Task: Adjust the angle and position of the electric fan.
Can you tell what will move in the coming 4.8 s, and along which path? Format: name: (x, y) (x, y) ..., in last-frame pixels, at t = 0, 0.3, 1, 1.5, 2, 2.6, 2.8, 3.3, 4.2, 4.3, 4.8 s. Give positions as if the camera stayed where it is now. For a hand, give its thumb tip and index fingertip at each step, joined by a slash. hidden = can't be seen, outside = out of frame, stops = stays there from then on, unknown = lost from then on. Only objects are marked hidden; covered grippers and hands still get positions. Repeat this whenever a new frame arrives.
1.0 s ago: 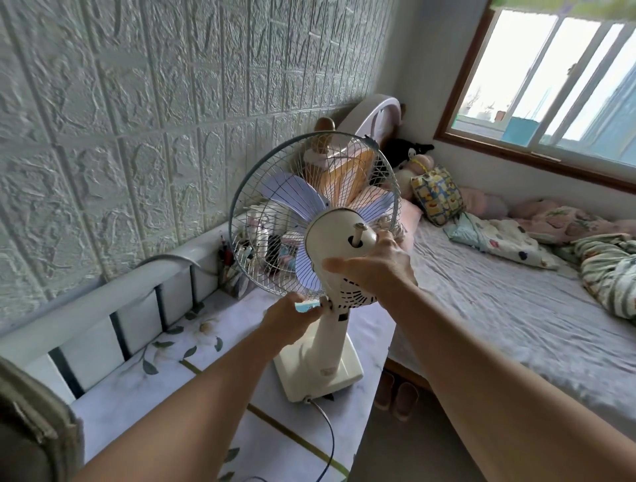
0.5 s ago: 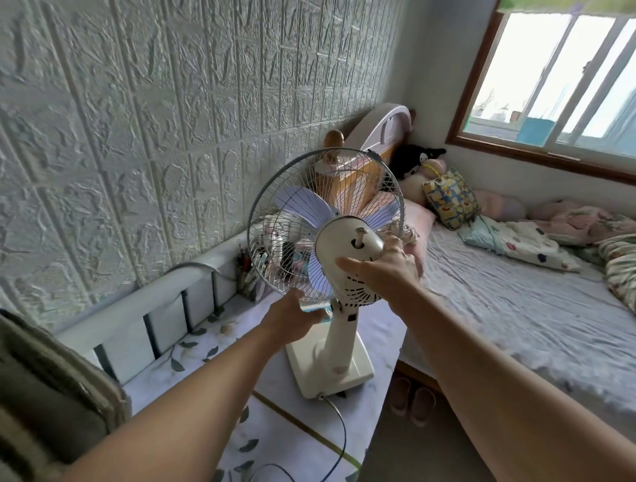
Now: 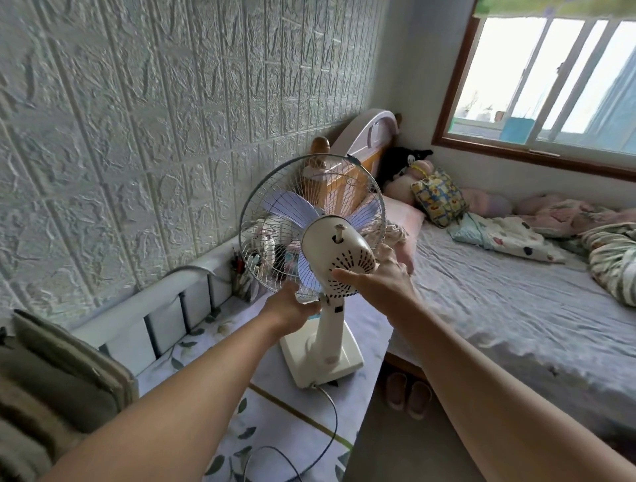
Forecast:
white electric fan with blue blades: (322, 264) (334, 268) (355, 261) (336, 264) (348, 259) (339, 262) (339, 264) (338, 263) (337, 259) (337, 260) (342, 263)
left hand: (321, 299)/(296, 282) (330, 309)/(304, 292) (350, 313)/(318, 314) (342, 313)/(318, 309) (339, 321)/(323, 309) (326, 334)/(288, 324) (328, 332)/(291, 328) (312, 318)/(289, 314) (309, 310)/(289, 296) (309, 310)/(289, 298) (260, 346)/(245, 333)
right hand: (331, 269)/(376, 245) (370, 275)/(396, 260) (358, 312)/(365, 297) (342, 331)/(346, 330) (345, 347)/(346, 346) (354, 324)/(361, 321) (344, 321)/(350, 325) (348, 328)/(357, 341) (351, 329)/(362, 340) (350, 330)/(363, 340) (336, 347)/(355, 339)

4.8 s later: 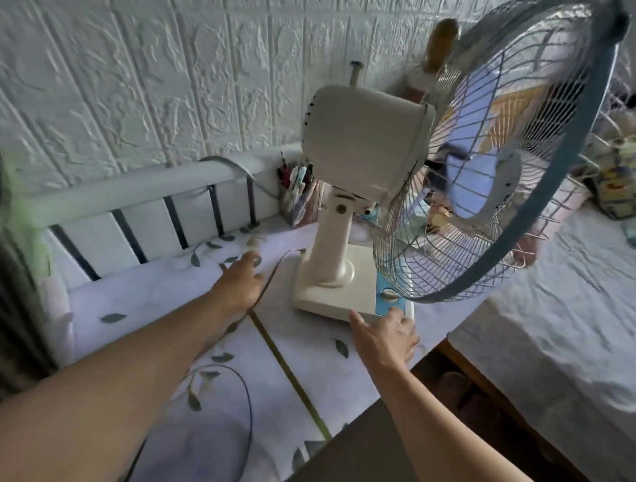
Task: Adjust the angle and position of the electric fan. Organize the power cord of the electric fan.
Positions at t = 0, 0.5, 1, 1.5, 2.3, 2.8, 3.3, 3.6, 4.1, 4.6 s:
gray fan power cord with plug: (246, 393) (245, 385) outside hidden hidden hidden hidden hidden hidden outside
left hand: (264, 271)/(257, 251) (249, 298)/(253, 300) (117, 311)/(133, 347) unknown
right hand: (357, 310)/(392, 311) (319, 316)/(345, 313) (234, 329)/(239, 310) outside/(8, 405) unknown

